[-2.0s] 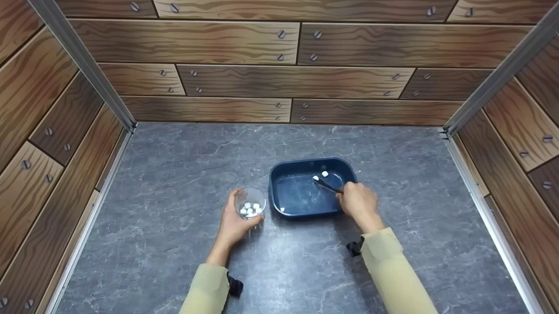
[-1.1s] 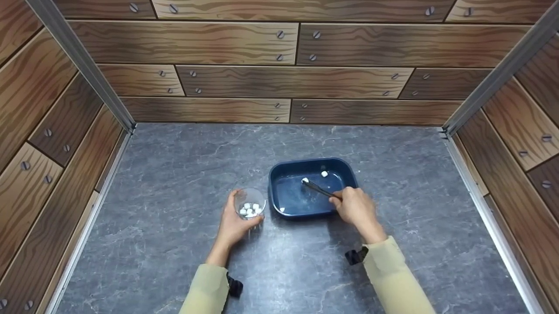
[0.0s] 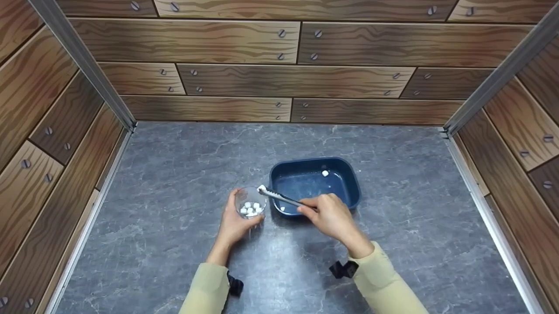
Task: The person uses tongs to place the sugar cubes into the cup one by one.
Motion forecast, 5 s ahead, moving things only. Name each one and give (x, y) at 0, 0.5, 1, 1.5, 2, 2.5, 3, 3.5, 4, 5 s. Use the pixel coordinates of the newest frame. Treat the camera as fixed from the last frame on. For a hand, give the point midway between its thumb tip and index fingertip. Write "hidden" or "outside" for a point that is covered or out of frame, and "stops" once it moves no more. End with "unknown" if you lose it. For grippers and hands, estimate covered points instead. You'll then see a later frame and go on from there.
dark metal tongs: (285, 199) (279, 198) (302, 195) (322, 194) (334, 190) (335, 189) (335, 186) stops
right hand: (305, 209) (299, 212) (319, 205) (338, 203) (348, 201) (352, 202) (350, 199) stops

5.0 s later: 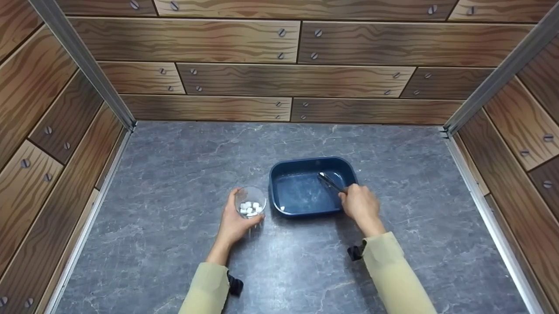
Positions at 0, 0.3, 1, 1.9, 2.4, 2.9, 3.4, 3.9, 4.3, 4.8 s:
dark metal tongs: (334, 184) (334, 186) (311, 190) (279, 197) (288, 194) (306, 191) (337, 182) (368, 181) (379, 186) (377, 192)
white sugar cube: (321, 174) (321, 176) (295, 177) hidden hidden hidden hidden hidden hidden hidden
right hand: (349, 197) (348, 198) (328, 202) (299, 214) (306, 210) (323, 203) (351, 196) (380, 194) (391, 198) (390, 205)

